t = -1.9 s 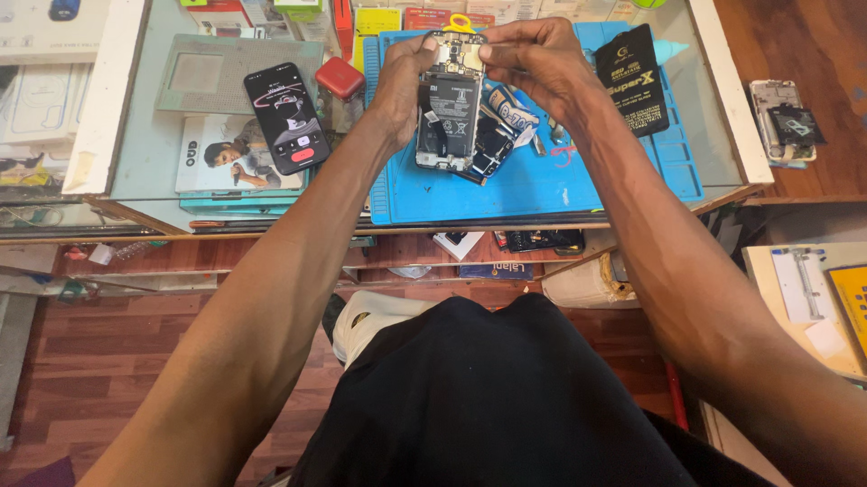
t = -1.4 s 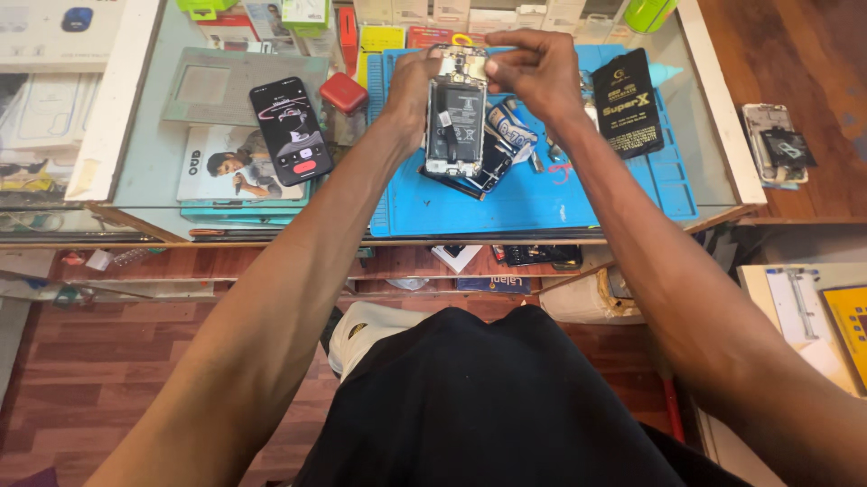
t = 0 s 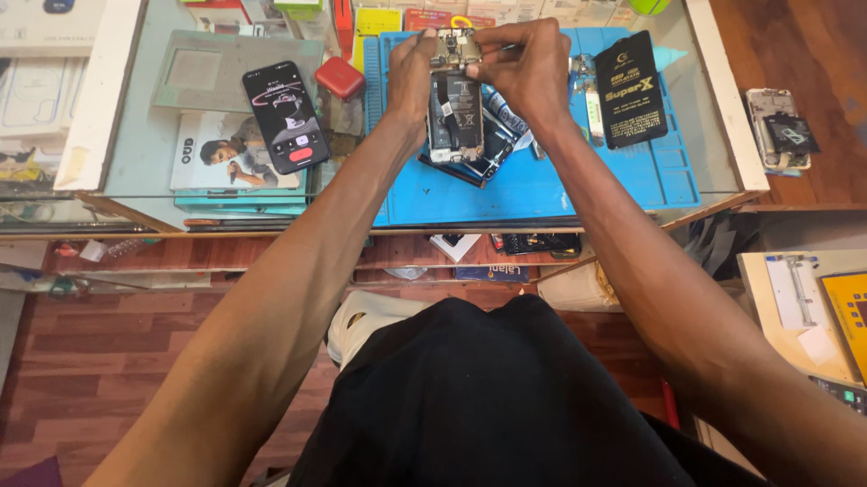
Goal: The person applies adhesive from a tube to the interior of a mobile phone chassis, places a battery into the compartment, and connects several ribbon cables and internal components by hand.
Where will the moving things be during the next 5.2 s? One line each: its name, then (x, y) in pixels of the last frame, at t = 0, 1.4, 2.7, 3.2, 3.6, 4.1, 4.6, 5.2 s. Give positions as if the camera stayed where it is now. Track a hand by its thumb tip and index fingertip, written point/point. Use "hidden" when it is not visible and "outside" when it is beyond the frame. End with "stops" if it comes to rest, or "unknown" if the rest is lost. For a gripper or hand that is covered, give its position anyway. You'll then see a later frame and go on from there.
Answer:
left hand: (430, 33)/(450, 42) (437, 48)/(461, 47) (459, 75)/(465, 59) (461, 67)/(448, 34) (451, 69)/(447, 21) (450, 64)/(455, 24) (440, 54)/(458, 30) (431, 56)/(449, 28)
right hand: (471, 70)/(478, 37) (475, 63)/(479, 32) (485, 64)/(478, 43) (489, 67)/(479, 46) (484, 67)/(478, 45) (489, 60)/(497, 25) (492, 60)/(486, 45) (495, 43)/(478, 34)

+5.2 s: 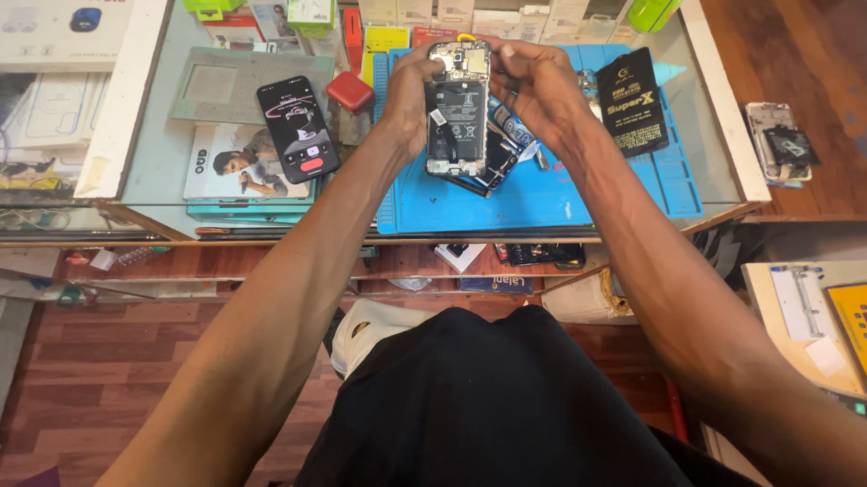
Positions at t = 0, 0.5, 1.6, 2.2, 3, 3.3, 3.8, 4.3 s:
open phone chassis with battery: (458, 110) (458, 111) (453, 110) (449, 122) (449, 129) (450, 126) (451, 119) (458, 113)
phone motherboard: (459, 61) (458, 62) (454, 61) (454, 74) (456, 80) (458, 76) (452, 72) (459, 66)
left hand: (438, 64)/(456, 37) (442, 64)/(460, 39) (440, 78)/(454, 41) (444, 93)/(450, 50) (442, 93)/(457, 56) (437, 96)/(453, 40) (450, 84)/(455, 55) (455, 61)/(451, 43)
right hand: (501, 51)/(485, 43) (488, 68)/(478, 47) (484, 76)/(482, 42) (477, 94)/(473, 63) (475, 104)/(479, 53) (474, 100)/(488, 47) (483, 81)/(488, 65) (492, 69)/(496, 59)

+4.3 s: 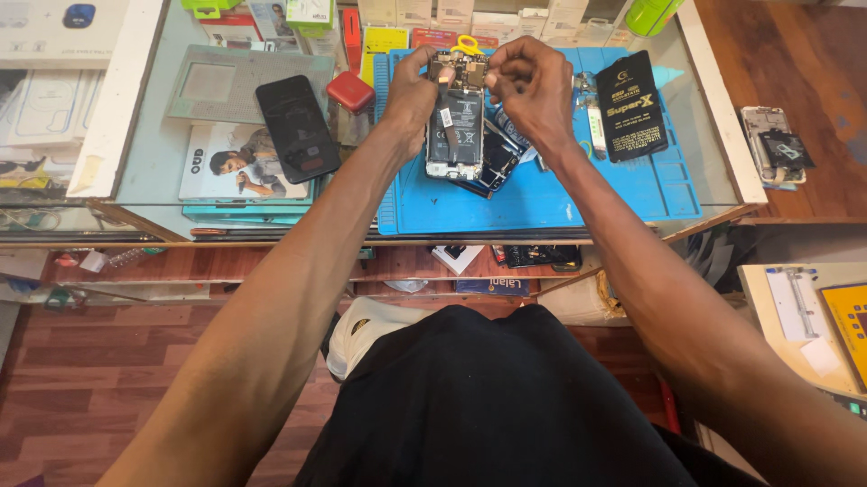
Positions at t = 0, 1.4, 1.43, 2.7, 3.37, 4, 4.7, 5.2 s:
open phone chassis with battery: (457, 118) (451, 119) (451, 119) (377, 119) (428, 114) (438, 117) (438, 117) (445, 114)
phone motherboard: (458, 72) (454, 72) (454, 71) (366, 75) (432, 67) (445, 70) stops
left hand: (453, 66)/(449, 49) (449, 69)/(450, 52) (447, 68)/(443, 51) (358, 72)/(356, 50) (427, 65)/(427, 18) (426, 56)/(436, 49) (420, 53)/(432, 46) (434, 82)/(430, 37)
right hand: (491, 75)/(495, 65) (481, 81)/(484, 67) (483, 80)/(483, 67) (437, 97)/(435, 101) (452, 58)/(453, 45) (471, 71)/(470, 63) (463, 98)/(465, 45) (458, 97)/(474, 32)

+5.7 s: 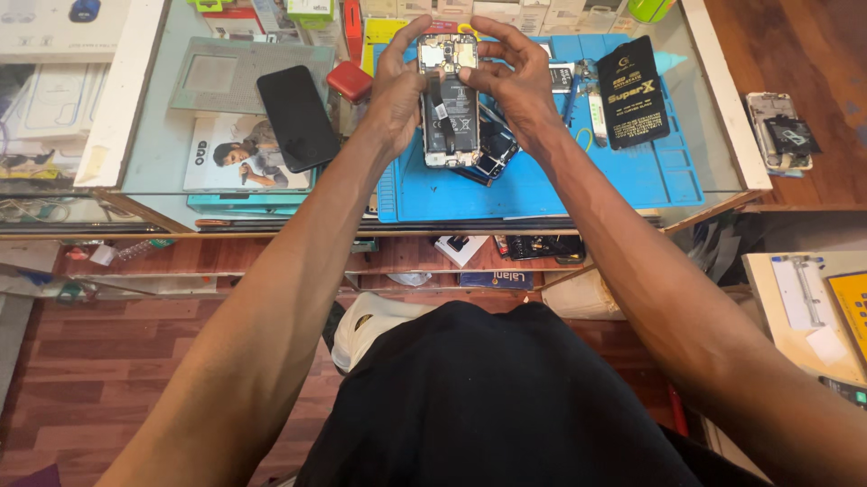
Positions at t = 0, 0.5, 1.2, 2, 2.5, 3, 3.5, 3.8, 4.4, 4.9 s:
open phone chassis with battery: (450, 101) (451, 103) (452, 92) (468, 89) (468, 87) (469, 88) (476, 83) (477, 74) stops
phone motherboard: (447, 54) (450, 54) (448, 43) (472, 42) (474, 39) (475, 38) (480, 32) (483, 23) stops
left hand: (438, 77)/(427, 19) (440, 87)/(430, 19) (442, 66)/(429, 24) (461, 81)/(447, 25) (463, 82)/(461, 28) (462, 81)/(463, 28) (465, 73)/(472, 26) (467, 57)/(474, 15) (470, 53)/(470, 13) (471, 49)/(474, 11)
right hand: (462, 81)/(475, 22) (463, 80)/(472, 29) (472, 53)/(471, 20) (489, 46)/(484, 42) (464, 61)/(487, 19) (465, 59)/(484, 21) (467, 49)/(492, 15) (472, 45)/(493, 1) (472, 45)/(491, 0) (473, 37)/outside

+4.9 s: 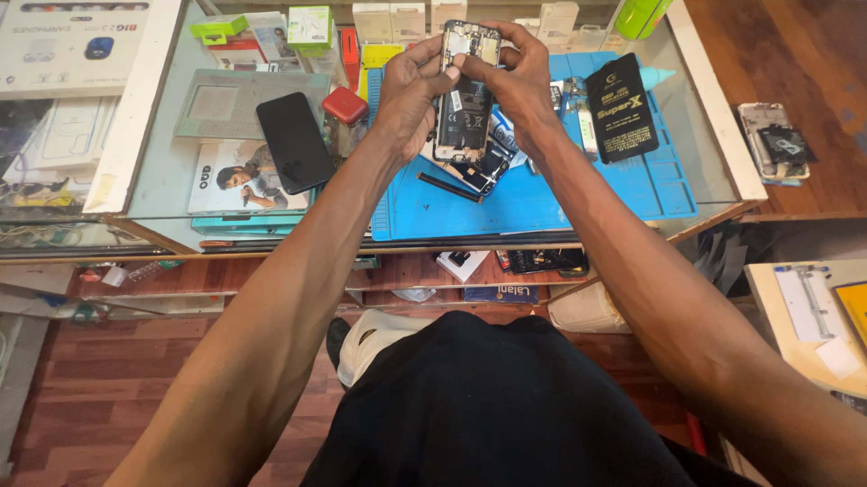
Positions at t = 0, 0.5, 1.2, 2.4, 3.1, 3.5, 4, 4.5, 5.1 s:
open phone chassis with battery: (466, 92) (464, 95) (456, 94) (447, 106) (413, 106) (388, 107) (371, 117) (386, 127) (387, 125)
phone motherboard: (471, 45) (466, 47) (455, 47) (446, 61) (395, 67) (367, 76) (351, 90) (372, 97) (372, 93)
left hand: (457, 74)/(459, 39) (451, 70)/(459, 40) (440, 67)/(445, 39) (427, 76)/(435, 64) (387, 79)/(386, 71) (379, 97)/(366, 84) (362, 108)/(361, 96) (379, 114)/(383, 105) (367, 109)/(389, 108)
right hand: (459, 63)/(480, 23) (458, 63)/(486, 25) (446, 95)/(467, 19) (444, 97)/(458, 32) (492, 79)/(491, 101) (500, 104)/(503, 87) (491, 140)/(487, 125) (451, 181)/(457, 164) (447, 185)/(453, 172)

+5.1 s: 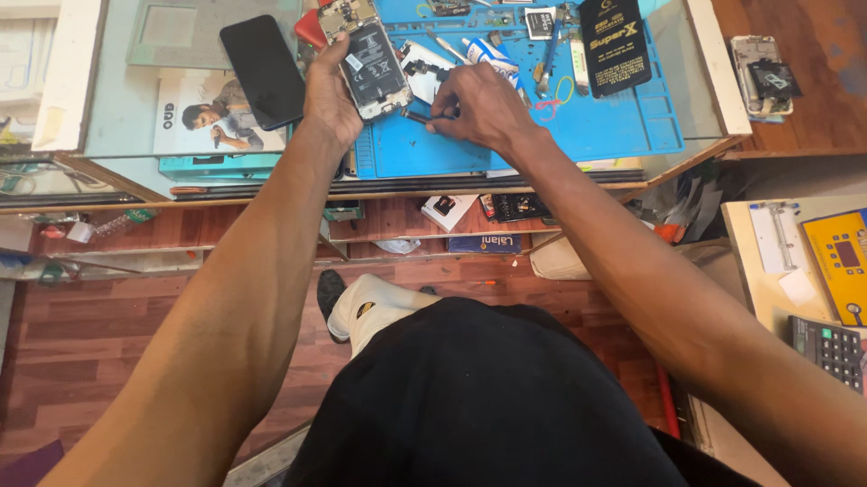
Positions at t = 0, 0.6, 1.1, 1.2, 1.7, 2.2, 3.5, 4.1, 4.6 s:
open phone chassis with battery: (364, 57) (364, 57) (369, 59) (369, 59) (369, 70) (372, 72) (376, 81) stops
phone motherboard: (347, 16) (346, 16) (353, 16) (351, 15) (348, 27) (349, 30) (355, 34) (356, 36) (361, 39)
black ribbon cable: (431, 123) (431, 121) (435, 124) (449, 113) (424, 41) (421, 48) (399, 82) (399, 84) (403, 89)
left hand: (341, 36)/(367, 37) (341, 35)/(373, 39) (345, 36)/(362, 32) (343, 38)/(364, 36) (381, 61)/(377, 37) (374, 60)/(374, 38) (385, 61)/(379, 42) (388, 64)/(385, 44) (392, 68)/(382, 46)
right hand: (433, 128)/(440, 113) (438, 128)/(444, 115) (439, 130)/(442, 120) (445, 115)/(448, 108) (416, 47)/(427, 40) (418, 48)/(422, 28) (392, 46)/(386, 13) (387, 47)/(387, 20) (387, 48)/(394, 25)

